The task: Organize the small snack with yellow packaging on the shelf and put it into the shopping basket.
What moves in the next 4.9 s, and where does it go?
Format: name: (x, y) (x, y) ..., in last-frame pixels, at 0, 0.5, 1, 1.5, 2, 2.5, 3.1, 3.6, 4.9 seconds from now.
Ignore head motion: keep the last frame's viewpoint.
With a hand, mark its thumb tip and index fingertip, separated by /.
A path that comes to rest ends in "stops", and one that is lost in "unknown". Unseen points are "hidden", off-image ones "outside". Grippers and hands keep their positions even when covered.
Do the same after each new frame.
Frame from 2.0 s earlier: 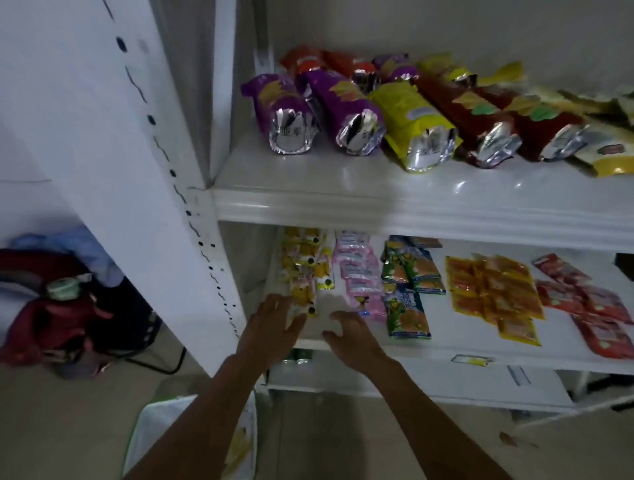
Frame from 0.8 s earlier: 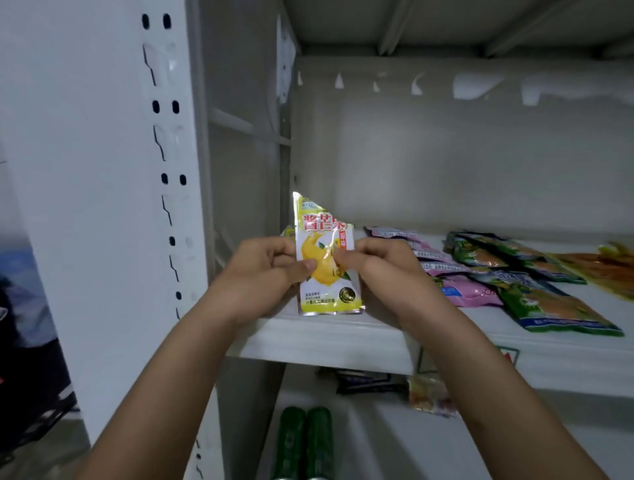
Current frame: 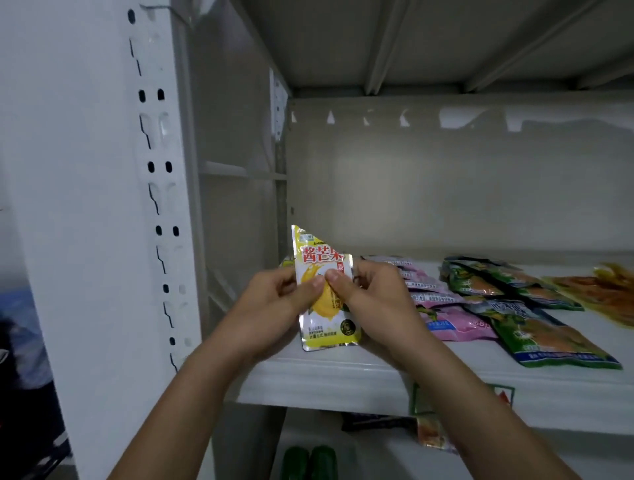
small yellow mango packet with a missing corner: (325, 294) (328, 291) (335, 267) (310, 284) outside outside outside outside hidden
left hand: (318, 280)/(330, 283) (324, 250)/(325, 270) (324, 260)/(329, 267) (306, 271)/(308, 277) (53, 327)/(54, 360) outside outside outside (337, 279)/(342, 279)
right hand: (325, 268)/(320, 278) (336, 260)/(333, 273) (348, 253)/(347, 264) (328, 262)/(332, 271) (88, 293)/(123, 308) outside outside outside (351, 277)/(362, 271)

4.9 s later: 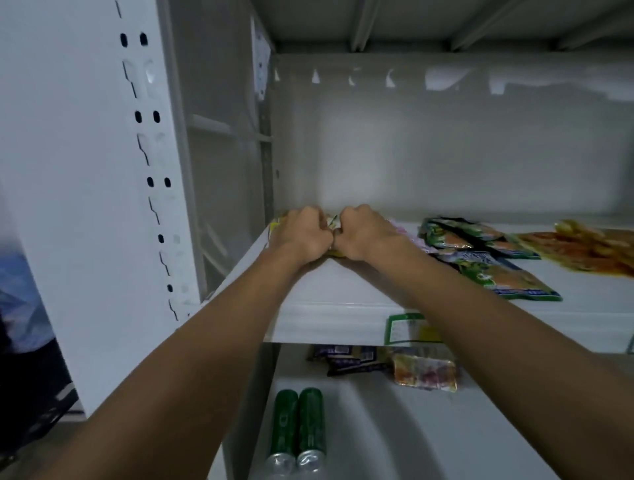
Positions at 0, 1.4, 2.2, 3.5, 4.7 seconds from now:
small yellow mango packet: (334, 240) (336, 199) (339, 202) (324, 198) (336, 196)
left hand: (323, 234)/(328, 234) (323, 210)/(328, 223) (341, 211)/(343, 216) (322, 194)/(318, 198) (332, 211)/(332, 204)
right hand: (337, 232)/(346, 227) (342, 194)/(339, 199) (339, 189)/(334, 190) (327, 221)/(330, 223) (332, 199)/(330, 201)

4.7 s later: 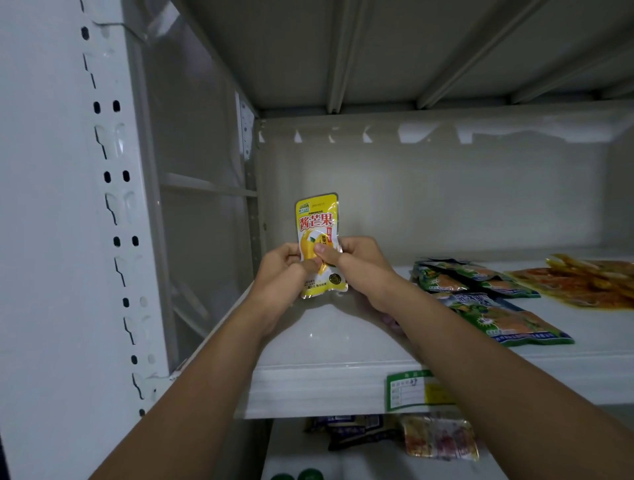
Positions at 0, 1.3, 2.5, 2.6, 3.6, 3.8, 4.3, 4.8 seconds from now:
small yellow mango packet: (320, 245) (310, 305) (316, 307) stops
small yellow mango packet: hidden (277, 293) (308, 236) (309, 239) (313, 245) (308, 243) (294, 240) (293, 245)
left hand: (317, 261)/(317, 253) (274, 284)/(264, 293) (306, 239)/(311, 248) (306, 241)/(312, 248) (311, 254)/(312, 257) (306, 251)/(308, 252) (293, 238)/(298, 237) (286, 232)/(294, 231)
right hand: (316, 248)/(314, 251) (300, 283)/(287, 290) (306, 223)/(304, 229) (306, 224)/(303, 233) (311, 241)/(306, 247) (311, 240)/(302, 244) (299, 260)/(294, 256) (290, 258)/(291, 256)

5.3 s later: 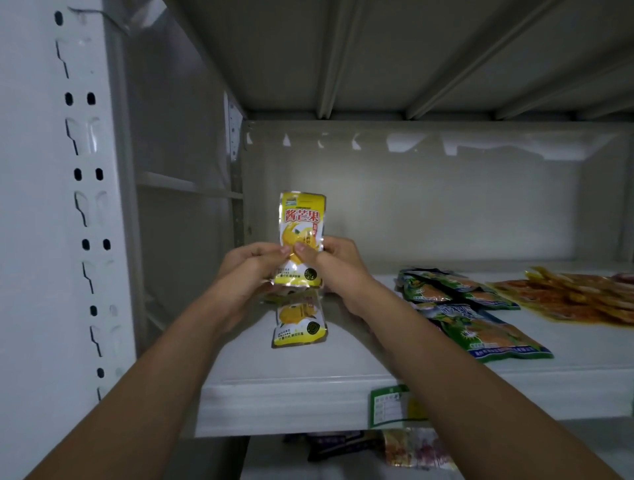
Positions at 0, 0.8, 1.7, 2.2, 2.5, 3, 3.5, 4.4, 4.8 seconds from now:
small yellow mango packet: (299, 240) (302, 257) (264, 320) (262, 330) stops
small yellow mango packet: hidden hidden hidden hidden (290, 283) (299, 279) (311, 262) (288, 237) (296, 241)
left hand: (289, 250)/(293, 256) (303, 266)/(298, 270) (280, 294)/(263, 283) (282, 286)/(268, 291) (277, 293)/(275, 296) (287, 284)/(281, 282) (294, 276)/(289, 293) (288, 256)/(292, 255) (290, 263)/(298, 263)
right hand: (293, 246)/(292, 248) (305, 236)/(301, 240) (303, 292)/(292, 302) (301, 273)/(314, 283) (300, 277)/(309, 283) (302, 271)/(320, 273) (319, 258)/(315, 256) (299, 244)/(294, 242) (290, 246)/(290, 246)

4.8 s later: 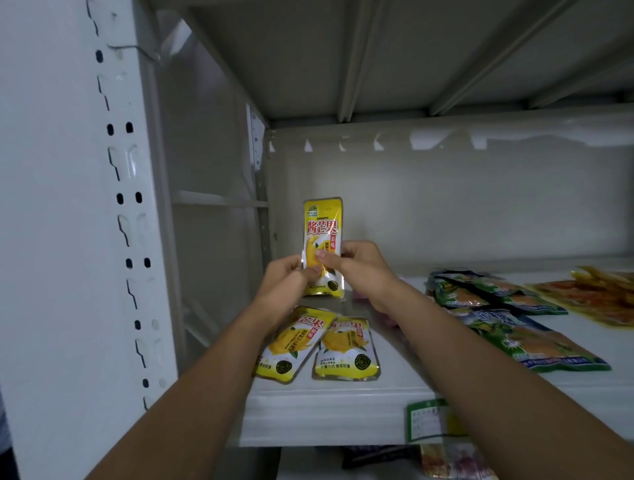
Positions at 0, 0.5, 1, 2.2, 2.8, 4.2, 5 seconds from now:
small yellow mango packet: (323, 247) (318, 247) (307, 253) (306, 257) (311, 249) (321, 305) (323, 306)
left hand: (318, 270)/(325, 270) (323, 257)/(326, 259) (315, 263)/(311, 268) (307, 263)/(307, 263) (315, 245)/(318, 250) (302, 277)/(295, 279) (319, 278)/(304, 286)
right hand: (316, 252)/(317, 253) (317, 251)/(315, 254) (323, 260)/(314, 260) (314, 268)/(311, 280) (314, 250)/(322, 269) (323, 295)/(344, 292) (328, 279)/(346, 276)

